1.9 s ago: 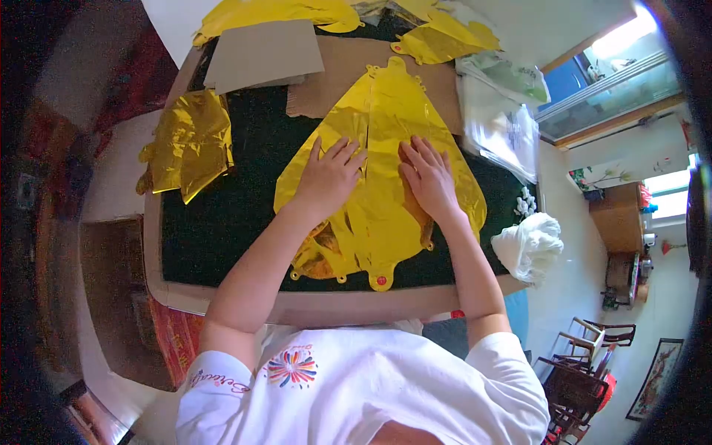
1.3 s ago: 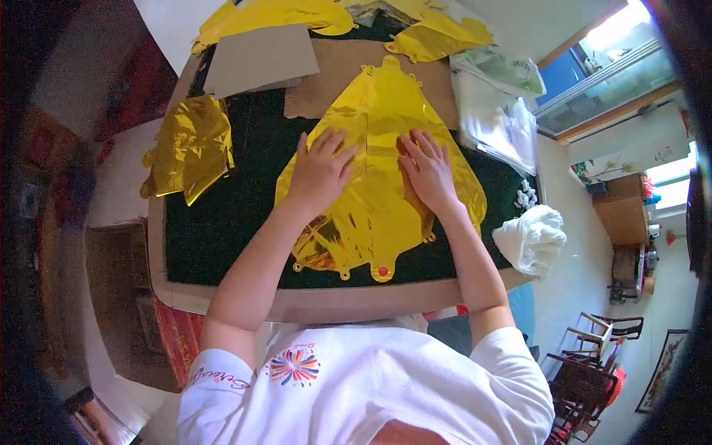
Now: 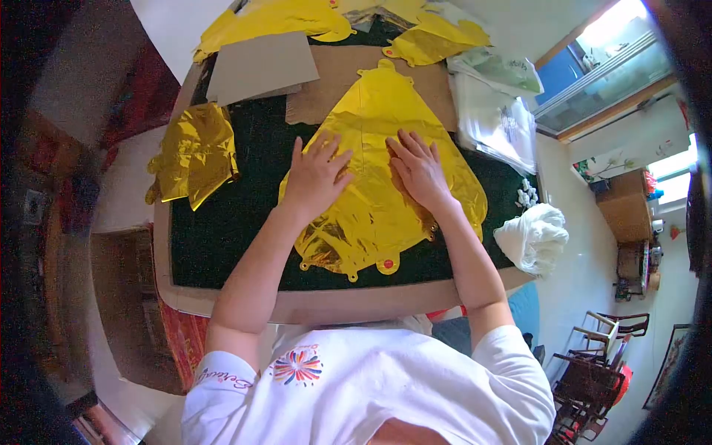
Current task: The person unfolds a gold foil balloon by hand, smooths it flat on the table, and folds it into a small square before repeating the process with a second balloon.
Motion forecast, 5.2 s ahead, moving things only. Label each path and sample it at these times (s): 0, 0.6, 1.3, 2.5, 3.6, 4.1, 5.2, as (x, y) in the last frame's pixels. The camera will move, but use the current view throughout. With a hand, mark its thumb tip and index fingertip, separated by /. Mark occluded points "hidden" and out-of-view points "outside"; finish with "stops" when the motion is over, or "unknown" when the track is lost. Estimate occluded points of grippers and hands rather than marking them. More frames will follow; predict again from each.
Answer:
left hand: (346, 175)/(345, 152) (358, 186)/(360, 159) (354, 188)/(354, 163) (353, 187)/(353, 159) (371, 204)/(375, 176) stops
right hand: (396, 161)/(392, 140) (398, 163)/(394, 142) (399, 165)/(396, 144) (395, 165)/(393, 146) (394, 164)/(391, 142) (394, 164)/(391, 143) (474, 186)/(484, 182)

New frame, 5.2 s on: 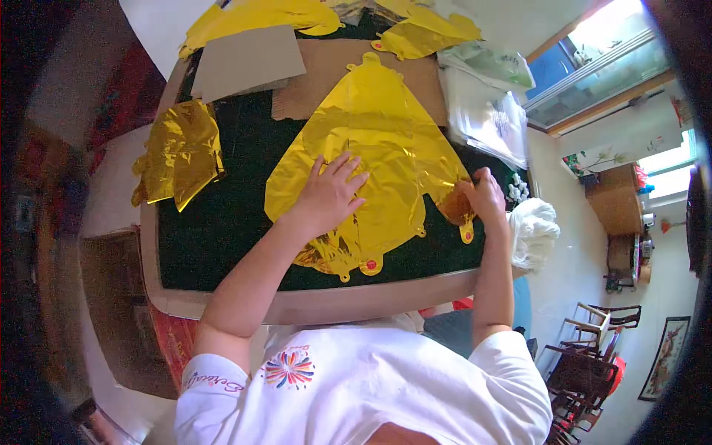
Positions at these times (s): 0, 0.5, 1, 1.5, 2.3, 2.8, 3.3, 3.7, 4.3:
left hand: (360, 202)/(362, 175) (358, 202)/(362, 175) (359, 202)/(362, 175) (359, 202)/(363, 175) (359, 202)/(361, 176) (366, 195)/(368, 171) (377, 215)/(383, 207) (368, 210)/(370, 201) (402, 194)/(399, 169)
right hand: (465, 182)/(475, 177) (454, 147)/(449, 137) (425, 174)/(416, 161) (450, 148)/(442, 134) (403, 123)/(400, 107) (401, 127)/(398, 110) (400, 126)/(399, 108) (401, 126)/(400, 108) (407, 115)/(406, 98)

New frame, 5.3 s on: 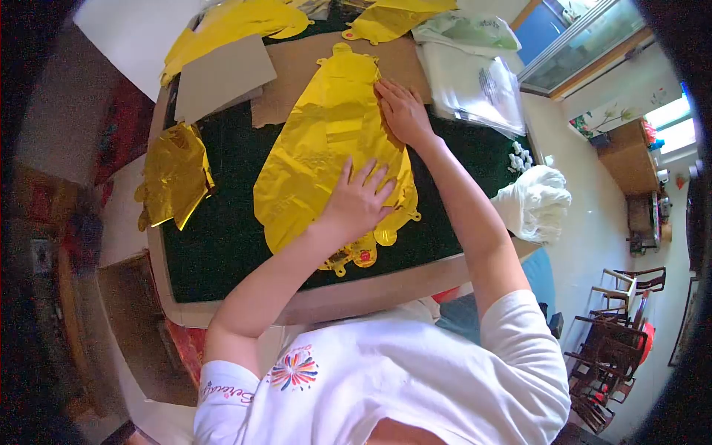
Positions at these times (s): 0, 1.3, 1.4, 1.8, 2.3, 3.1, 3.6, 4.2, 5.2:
left hand: (391, 210)/(390, 182) (314, 211)/(298, 186) (315, 212)/(298, 189) (312, 193)/(306, 200) (310, 239)/(328, 216) (373, 234)/(384, 201) (386, 226)/(392, 194) (388, 222)/(394, 191) (380, 216)/(387, 187)
right hand: (382, 102)/(378, 85) (385, 151)/(376, 130) (386, 151)/(376, 130) (387, 152)/(377, 130) (387, 152)/(378, 131) (385, 151)/(378, 131) (384, 151)/(378, 130) (382, 151)/(378, 129) (388, 145)/(381, 125)

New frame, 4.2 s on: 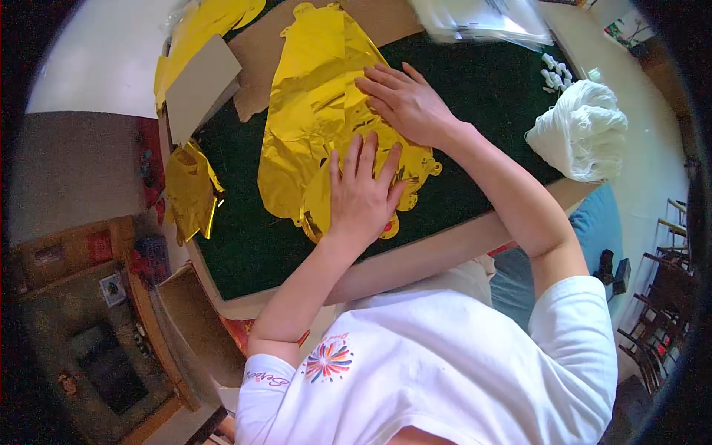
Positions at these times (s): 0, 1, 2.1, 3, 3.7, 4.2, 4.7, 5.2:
left hand: (400, 183)/(397, 147) (388, 179)/(389, 144) (394, 180)/(390, 142) (322, 198)/(327, 198) (388, 208)/(390, 169) (378, 205)/(378, 172) (381, 202)/(383, 169) (381, 203)/(383, 168)
right hand: (373, 103)/(363, 79) (378, 94)/(364, 74) (383, 125)/(367, 100) (386, 126)/(368, 102) unknown

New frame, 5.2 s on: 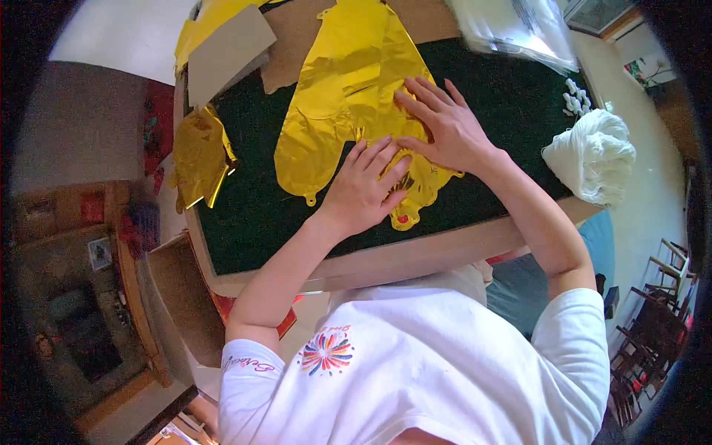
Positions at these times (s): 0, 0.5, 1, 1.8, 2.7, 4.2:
gold foil balloon: (363, 106) (362, 108) (371, 103) (377, 100) (391, 107) (390, 102)
left hand: (399, 194)/(408, 159) (381, 179)/(378, 143) (313, 143)/(289, 131) (321, 119)/(318, 88) (379, 114)/(371, 85) (347, 63)/(332, 39)

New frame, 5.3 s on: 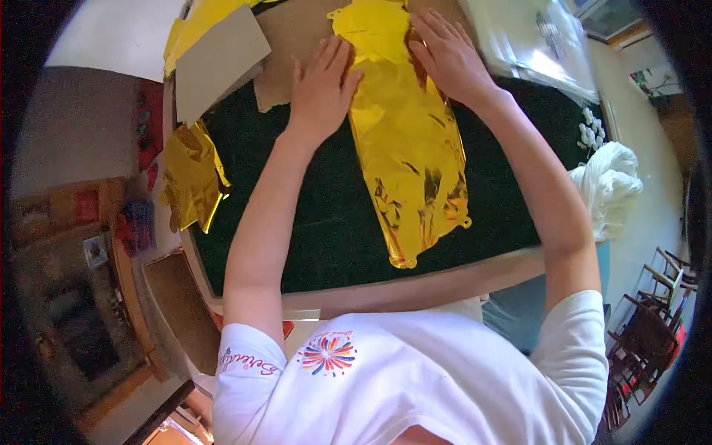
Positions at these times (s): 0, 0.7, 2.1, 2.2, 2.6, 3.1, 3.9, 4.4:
gold foil balloon: (405, 129) (403, 126) (402, 139) (401, 136) (403, 137) (405, 136) (408, 163) (400, 125)
left hand: (358, 73)/(344, 42) (367, 79)/(352, 48) (382, 192)/(368, 142) (380, 190)/(368, 145) (362, 187)/(369, 172) (359, 174)/(373, 157) (374, 189)/(388, 171) (374, 185)/(381, 171)
right hand: (415, 48)/(413, 17) (393, 51)/(387, 20) (419, 161)/(399, 126) (424, 164)/(401, 130) (439, 176)/(416, 155) (443, 175)/(421, 154) (470, 171)/(442, 145) (455, 178)/(447, 170)

